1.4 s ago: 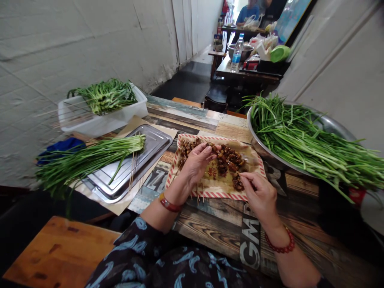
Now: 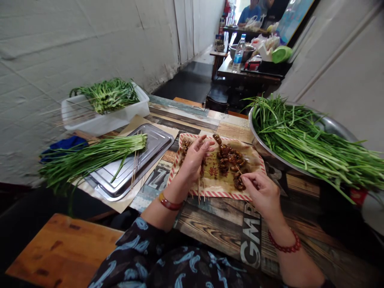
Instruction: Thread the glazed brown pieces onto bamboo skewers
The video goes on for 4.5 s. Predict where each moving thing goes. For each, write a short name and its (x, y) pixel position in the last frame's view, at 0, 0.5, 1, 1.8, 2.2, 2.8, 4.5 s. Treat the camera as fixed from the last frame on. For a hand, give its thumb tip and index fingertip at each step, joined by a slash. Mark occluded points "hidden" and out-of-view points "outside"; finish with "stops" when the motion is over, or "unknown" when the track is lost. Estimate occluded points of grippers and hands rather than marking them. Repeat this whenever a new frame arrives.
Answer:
bamboo skewer with glazed brown pieces: (226, 153) (218, 153) (198, 164) (191, 163) (201, 163) (210, 160) (210, 161)
left hand: (210, 142)/(208, 136) (243, 218)/(261, 211) (195, 189)/(206, 177) (183, 178)/(180, 159) (183, 177)/(183, 160) (187, 169)/(185, 153) (188, 153)/(184, 138)
right hand: (245, 177)/(242, 180) (236, 186)/(235, 184) (213, 179)/(214, 181) (190, 183)/(193, 183) (205, 181)/(201, 179) (205, 183)/(202, 182) (263, 177)/(256, 175)

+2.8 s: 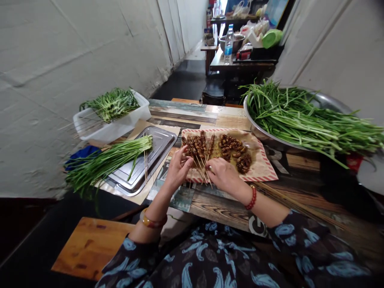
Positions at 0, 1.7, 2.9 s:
left hand: (191, 160)/(188, 147) (190, 145)/(184, 132) (225, 170)/(223, 155)
right hand: (209, 171)/(207, 170) (260, 157)/(254, 156) (266, 190)/(265, 191)

